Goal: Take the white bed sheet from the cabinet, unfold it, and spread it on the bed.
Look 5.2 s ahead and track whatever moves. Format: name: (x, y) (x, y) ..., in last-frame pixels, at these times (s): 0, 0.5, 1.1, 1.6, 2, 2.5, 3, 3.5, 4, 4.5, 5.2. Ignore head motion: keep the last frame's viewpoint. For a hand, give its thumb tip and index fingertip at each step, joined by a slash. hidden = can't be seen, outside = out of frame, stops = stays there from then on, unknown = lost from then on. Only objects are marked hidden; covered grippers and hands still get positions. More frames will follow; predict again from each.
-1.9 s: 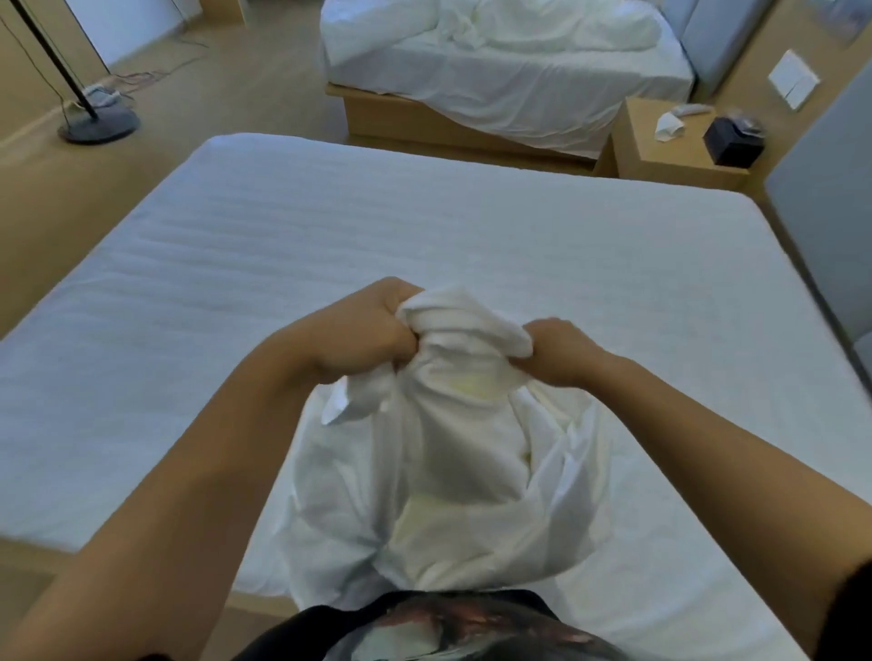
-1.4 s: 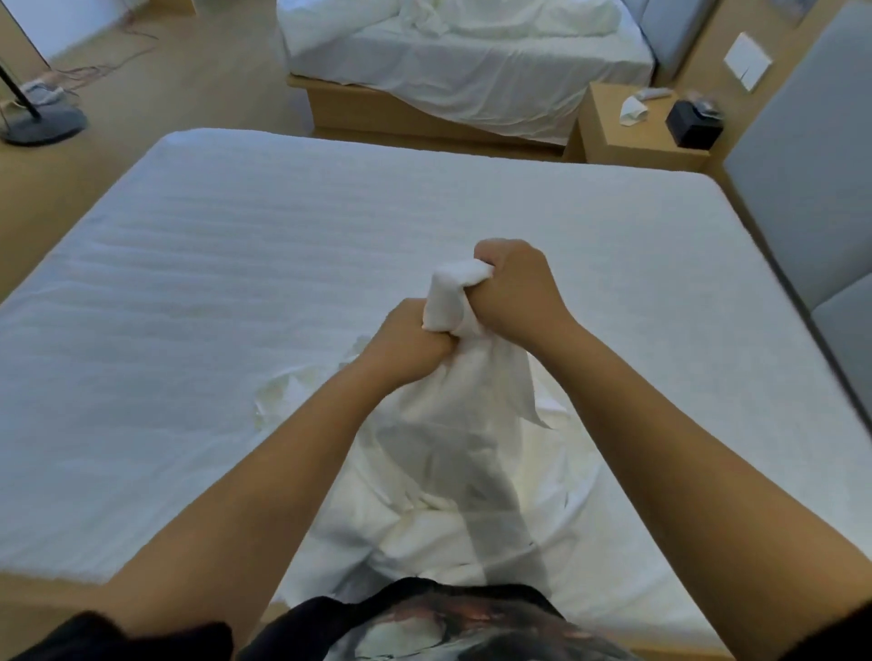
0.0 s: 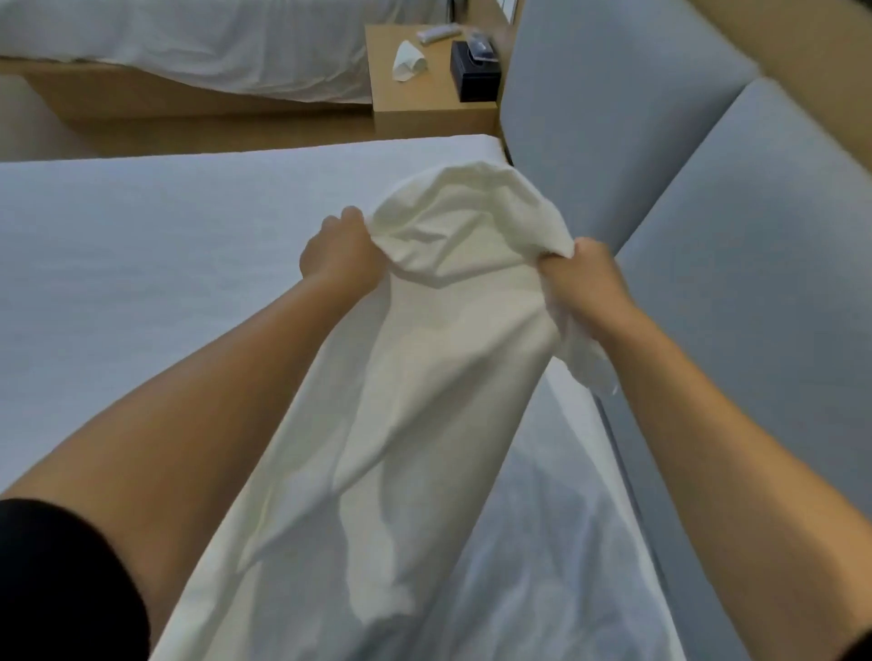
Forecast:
white bed sheet: (402, 423) (402, 352) (415, 273) (387, 225) (384, 237) (356, 303) (297, 415) (229, 434) (144, 471) (148, 459) (149, 471)
left hand: (365, 233)/(351, 228) (404, 356)/(379, 332) (411, 217)/(392, 197) (436, 255)/(435, 240) (430, 257)/(427, 238) (427, 322)/(421, 315) (320, 481)/(325, 481) (227, 454)/(236, 465) (150, 487)/(153, 511) (113, 485)/(121, 509) (174, 501)/(162, 450)
right hand: (552, 255)/(550, 263) (429, 351)/(446, 332) (436, 226)/(452, 207) (439, 196)/(454, 180) (429, 289)/(441, 266) (432, 310)/(450, 284) (373, 452)/(401, 425) (256, 482)/(243, 486) (224, 506)/(202, 551) (214, 517)/(252, 511) (210, 524)/(197, 572)

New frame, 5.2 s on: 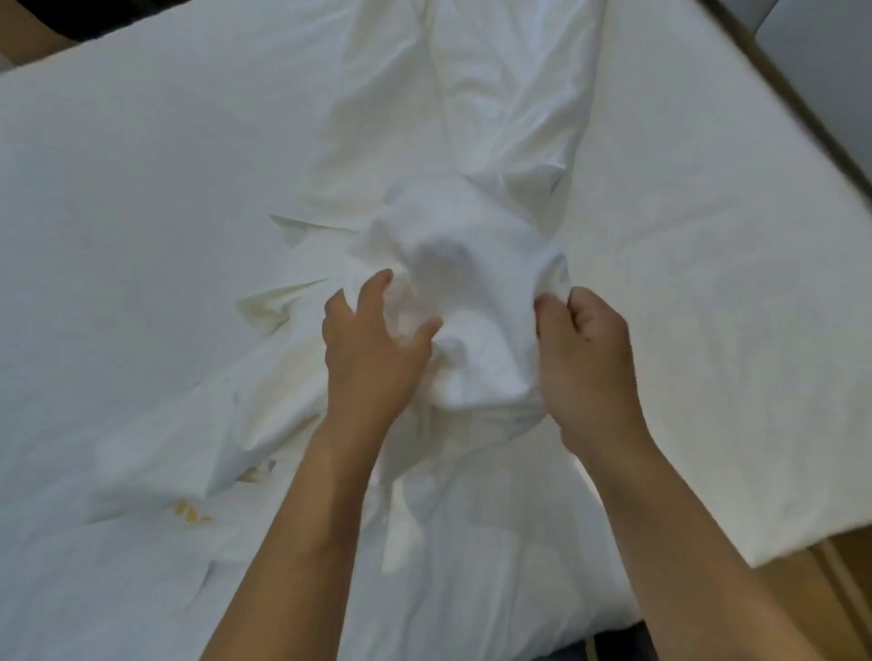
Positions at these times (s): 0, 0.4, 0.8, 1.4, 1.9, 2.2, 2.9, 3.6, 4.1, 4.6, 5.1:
white bed sheet: (402, 273) (419, 304) (413, 326) (437, 342) (552, 349) (711, 338) (777, 357) (583, 389) (415, 401) (290, 584) (271, 652)
left hand: (431, 312)/(383, 268) (512, 403)/(544, 416) (503, 434)/(472, 383) (552, 403)/(580, 422) (837, 413)/(805, 441) outside outside (401, 551)/(354, 540) (281, 510)/(257, 530) outside outside
right hand: (537, 286)/(558, 335) (485, 392)/(470, 390) (538, 398)/(538, 369) (596, 406)/(581, 392) outside outside outside (494, 542)/(483, 493) (302, 568)/(291, 514) outside outside

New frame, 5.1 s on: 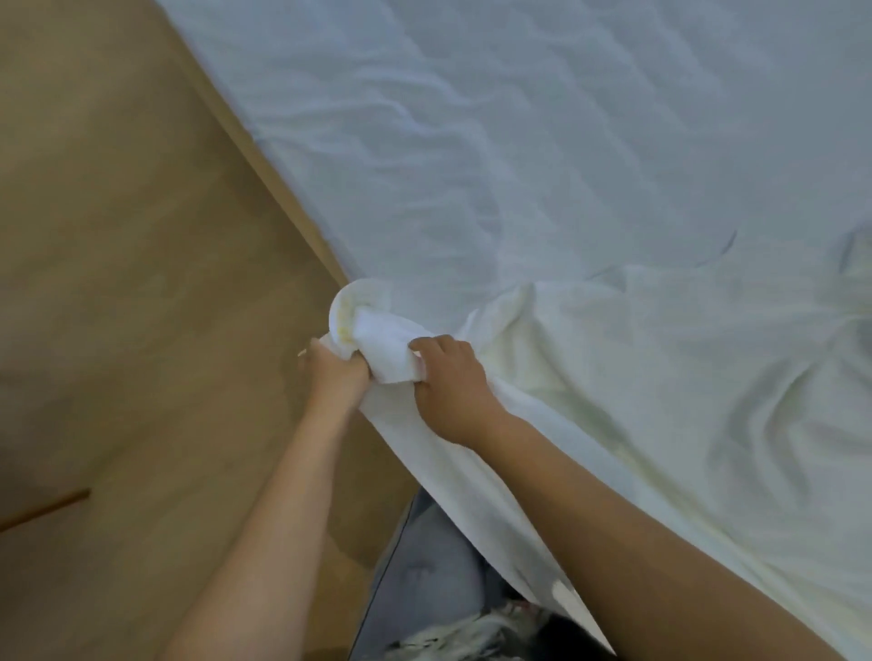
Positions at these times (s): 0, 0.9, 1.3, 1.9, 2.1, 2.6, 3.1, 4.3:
white bed sheet: (681, 409) outside outside outside outside outside (848, 425) (852, 435)
left hand: (358, 349)/(346, 335) (657, 407)/(651, 389) (714, 367)/(684, 351) (681, 329)/(650, 334) (615, 283)/(611, 301) (702, 342)/(654, 336) (545, 240)/(563, 242) outside
right hand: (423, 375)/(412, 338) (693, 309)/(674, 324) (715, 343)/(665, 336) (721, 320)/(673, 316) (741, 341)/(697, 330) (690, 344)/(675, 333) (759, 351)/(707, 340) outside

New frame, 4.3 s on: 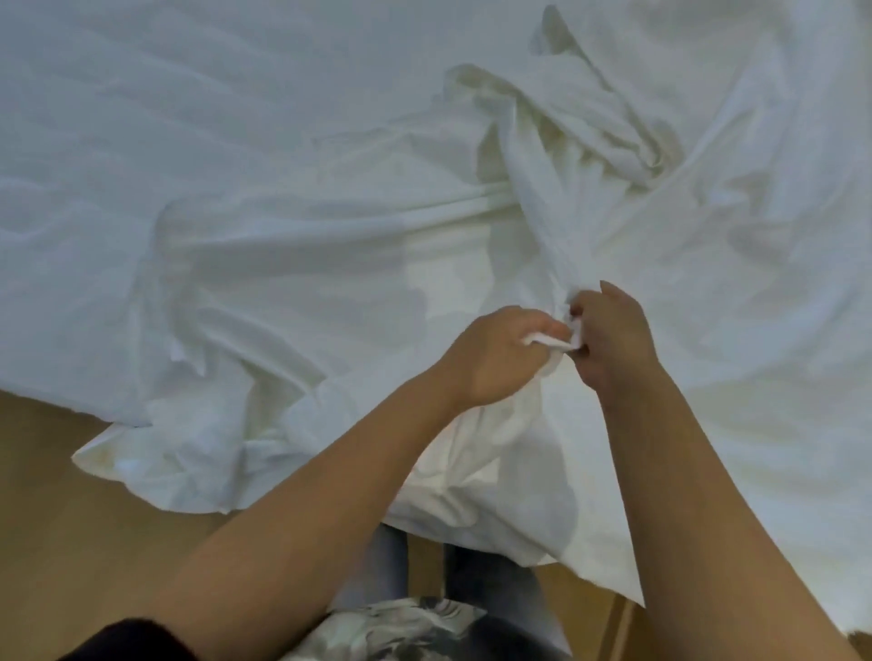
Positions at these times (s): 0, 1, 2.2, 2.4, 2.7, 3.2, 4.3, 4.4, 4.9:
white bed sheet: (538, 266) (762, 364) (847, 395) (837, 394) (821, 399) (759, 388) (724, 412) (717, 415) (732, 409)
left hand: (547, 342)/(567, 328) (780, 446)/(718, 418) outside (863, 556)/(828, 490) (824, 509)/(798, 481) (647, 477)/(689, 449) (657, 487)/(696, 473) (644, 481)/(653, 476) (705, 575)/(736, 506)
right hand: (571, 312)/(566, 302) outside/(857, 486) outside/(870, 491) outside (854, 538)/outside (853, 594)/(833, 582) (708, 599)/(696, 557) (746, 625)/(733, 598) (720, 594)/(733, 543)

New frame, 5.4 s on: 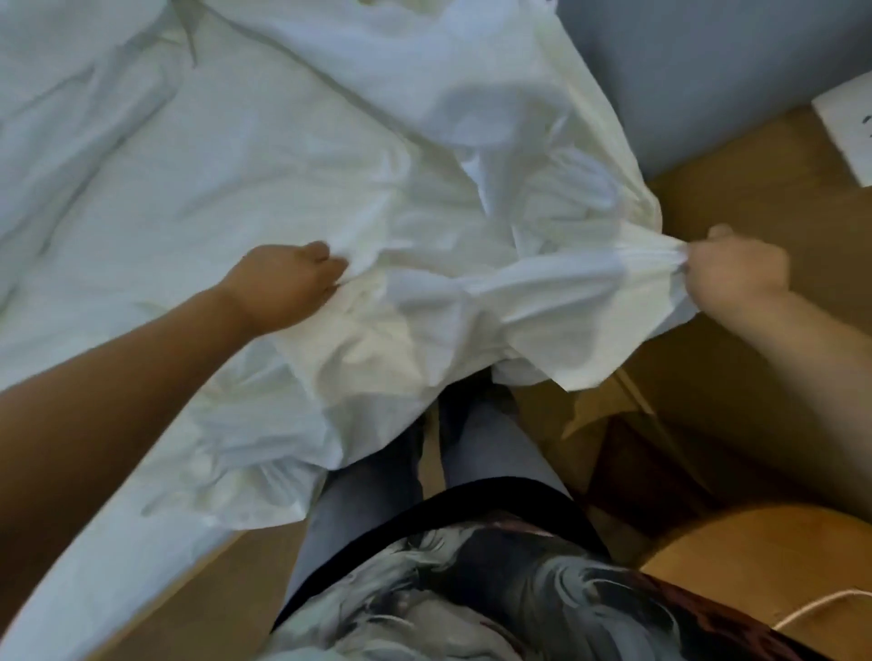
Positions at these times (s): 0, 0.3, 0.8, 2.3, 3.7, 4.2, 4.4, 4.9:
white bed sheet: (320, 198) (322, 171) (309, 141) outside outside outside outside outside
left hand: (332, 278)/(327, 265) (479, 268)/(457, 217) (338, 268)/(331, 276) outside outside outside outside outside
right hand: (705, 265)/(704, 262) (546, 243)/(553, 188) (568, 194)/(571, 152) outside outside outside outside (27, 202)/(12, 141)

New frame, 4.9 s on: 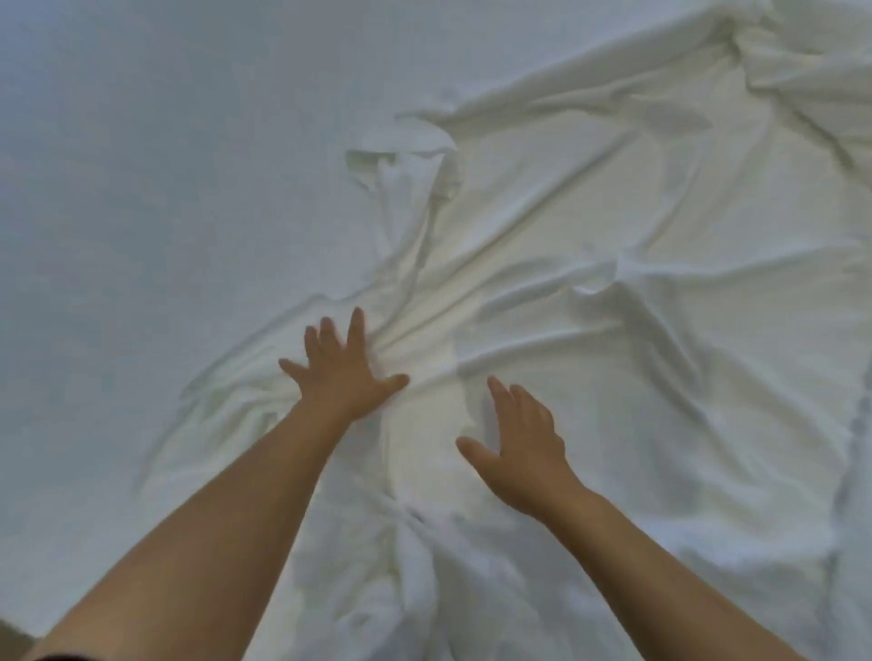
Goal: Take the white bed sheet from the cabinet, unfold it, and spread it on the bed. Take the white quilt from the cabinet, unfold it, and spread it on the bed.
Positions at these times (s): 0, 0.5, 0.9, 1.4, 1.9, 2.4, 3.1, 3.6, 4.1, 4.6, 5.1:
white bed sheet: (572, 341) (438, 502) outside outside hidden hidden hidden hidden hidden hidden hidden
left hand: (406, 368)/(349, 305) (312, 600)/(300, 550) outside outside outside outside outside outside outside outside outside
right hand: (457, 430)/(492, 369) (374, 645)/(355, 587) outside outside outside outside outside outside outside outside outside

